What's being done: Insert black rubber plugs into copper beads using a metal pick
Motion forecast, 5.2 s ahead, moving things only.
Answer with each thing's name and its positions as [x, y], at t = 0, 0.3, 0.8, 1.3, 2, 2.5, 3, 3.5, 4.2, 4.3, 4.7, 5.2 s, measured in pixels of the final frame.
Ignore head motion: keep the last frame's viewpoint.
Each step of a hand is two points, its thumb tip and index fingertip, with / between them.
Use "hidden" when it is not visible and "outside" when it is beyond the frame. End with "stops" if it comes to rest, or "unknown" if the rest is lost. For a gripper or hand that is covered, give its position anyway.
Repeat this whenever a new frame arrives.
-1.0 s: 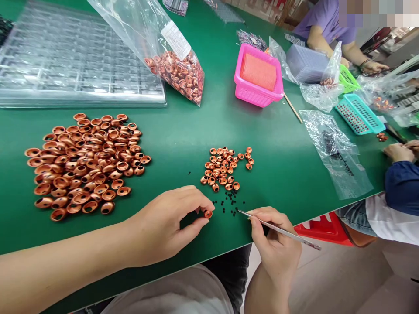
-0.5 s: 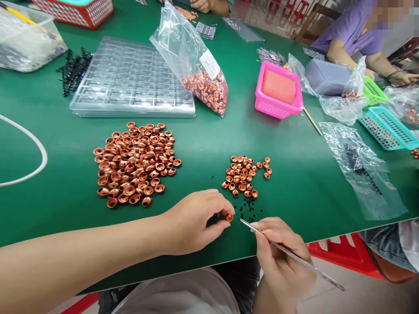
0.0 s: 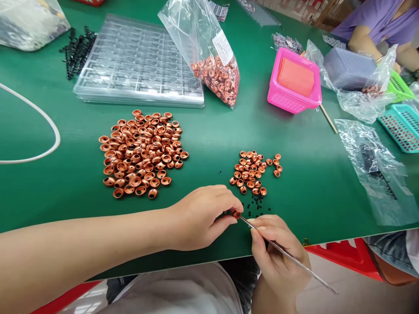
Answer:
metal tweezers: [288, 255] [286, 258] [283, 266] [284, 267] [284, 261] [288, 256] [292, 258] [294, 257] [290, 258] [289, 259] [310, 255] [311, 258]
copper bead: [236, 214] [236, 214] [236, 214] [237, 214] [237, 214] [237, 218] [240, 217] [240, 217] [239, 217] [238, 218] [241, 219] [241, 221]
left hand: [234, 217]/[241, 217] [234, 217]/[240, 217] [234, 216]/[240, 216] [236, 218]/[241, 217] [236, 214]/[241, 217] [235, 218]/[240, 223] [237, 217]/[243, 220] [237, 218]/[242, 218] [236, 217]/[241, 221] [237, 218]/[242, 222] [238, 219]/[244, 225] [238, 221]/[246, 227]
right hand: [255, 232]/[260, 233] [253, 234]/[257, 234] [250, 234]/[252, 237] [251, 235]/[254, 238] [251, 233]/[253, 235] [254, 234]/[256, 235] [254, 234]/[260, 235] [257, 234]/[264, 235] [253, 234]/[259, 235] [253, 235]/[256, 236] [274, 237]/[288, 242] [275, 237]/[287, 241]

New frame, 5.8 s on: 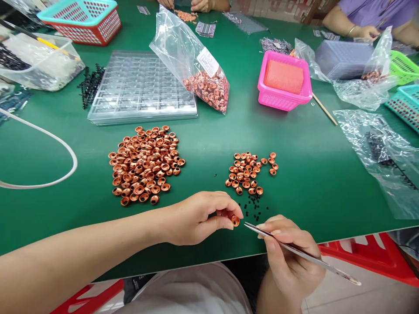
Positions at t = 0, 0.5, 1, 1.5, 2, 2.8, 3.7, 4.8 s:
metal tweezers: [302, 253] [301, 255] [285, 280] [254, 284] [254, 284] [271, 284] [316, 278] [316, 236]
copper bead: [235, 221] [223, 213] [235, 220] [232, 233] [232, 235] hidden [173, 189] [173, 189]
left hand: [232, 220]/[240, 225] [220, 216]/[224, 219] [231, 223]/[241, 224] [233, 235]/[238, 238] [232, 236]/[236, 242] [175, 191]/[170, 196] [226, 188]/[227, 192] [224, 203]/[229, 208]
right hand: [267, 237]/[276, 238] [266, 238]/[275, 239] [264, 248]/[255, 238] [240, 240]/[232, 237] [237, 241]/[230, 240] [251, 236]/[250, 237] [278, 239]/[290, 238] [295, 221]/[285, 215]

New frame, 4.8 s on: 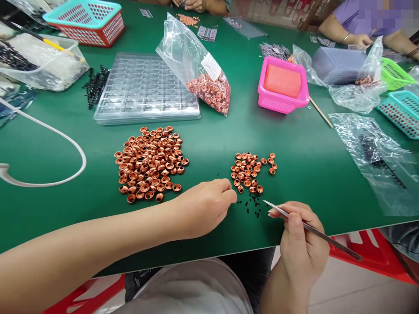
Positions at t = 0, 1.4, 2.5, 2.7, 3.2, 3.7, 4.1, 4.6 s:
metal tweezers: [312, 229] [304, 228] [306, 235] [303, 235] [305, 235] [304, 236] [303, 237] [295, 244]
copper bead: hidden [231, 212] [241, 208] [241, 209] [241, 209] [241, 209] [241, 209] [241, 213]
black rubber plug: hidden hidden [258, 215] [258, 215] [258, 215] [258, 215] [258, 215] [244, 215]
left hand: [226, 201]/[231, 205] [230, 216]/[232, 212] [239, 211]/[247, 212] [238, 211]/[246, 212] [237, 212]/[243, 213] [239, 212]/[244, 214] [238, 211]/[244, 213] [241, 217]/[242, 216]
right hand: [293, 216]/[284, 211] [283, 217]/[288, 213] [280, 226]/[286, 225] [278, 226]/[283, 225] [279, 226]/[285, 225] [278, 228]/[283, 225] [277, 228]/[282, 225] [267, 232]/[275, 231]

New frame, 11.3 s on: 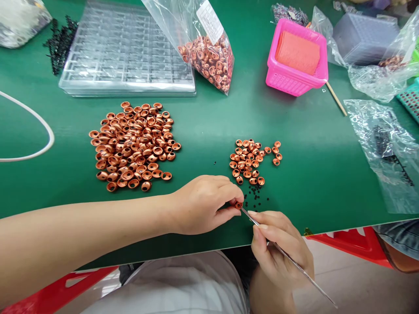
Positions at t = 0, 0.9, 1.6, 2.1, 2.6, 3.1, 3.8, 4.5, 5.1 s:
metal tweezers: [289, 257] [292, 262] [315, 249] [314, 249] [344, 278] [255, 281] [256, 277] [260, 255] [335, 277]
copper bead: [238, 205] [239, 211] [243, 213] [243, 215] [242, 214] [239, 227] [238, 232] [196, 182] hidden
left hand: [240, 207]/[239, 208] [240, 211]/[239, 216] [245, 219]/[244, 217] [246, 224]/[242, 219] [245, 223]/[243, 220] [243, 239]/[242, 235] [241, 235]/[240, 242] [194, 184]/[199, 185] [229, 182]/[231, 173]
right hand: [256, 227]/[260, 231] [260, 231]/[263, 233] [281, 229]/[294, 233] [281, 230]/[294, 234] [326, 257]/[303, 243] [248, 241]/[239, 233] [247, 249]/[232, 240] [248, 225]/[246, 227] [314, 235]/[319, 233]

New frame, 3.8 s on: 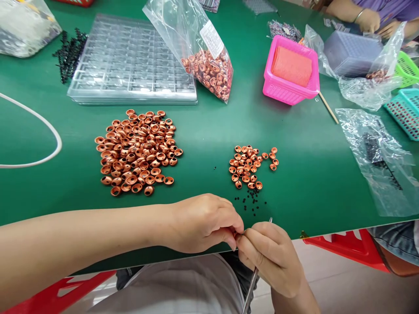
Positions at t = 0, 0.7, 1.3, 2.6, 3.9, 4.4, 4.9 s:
metal tweezers: [255, 277] [258, 256] [327, 275] [335, 257] [308, 242] [277, 237] [259, 232]
copper bead: [237, 234] [197, 186] hidden [178, 180] stops
left hand: [240, 237]/[239, 244] [195, 188]/[200, 189] [228, 186]/[231, 178] [250, 202]/[250, 188] [254, 212]/[260, 199] [236, 246]/[241, 197] [250, 260]/[257, 197]
right hand: [246, 250]/[231, 242] [247, 227]/[245, 229] [308, 236]/[312, 233] [338, 239]/[315, 224] [297, 230]/[293, 220] [269, 227]/[272, 215] [255, 226]/[257, 211]

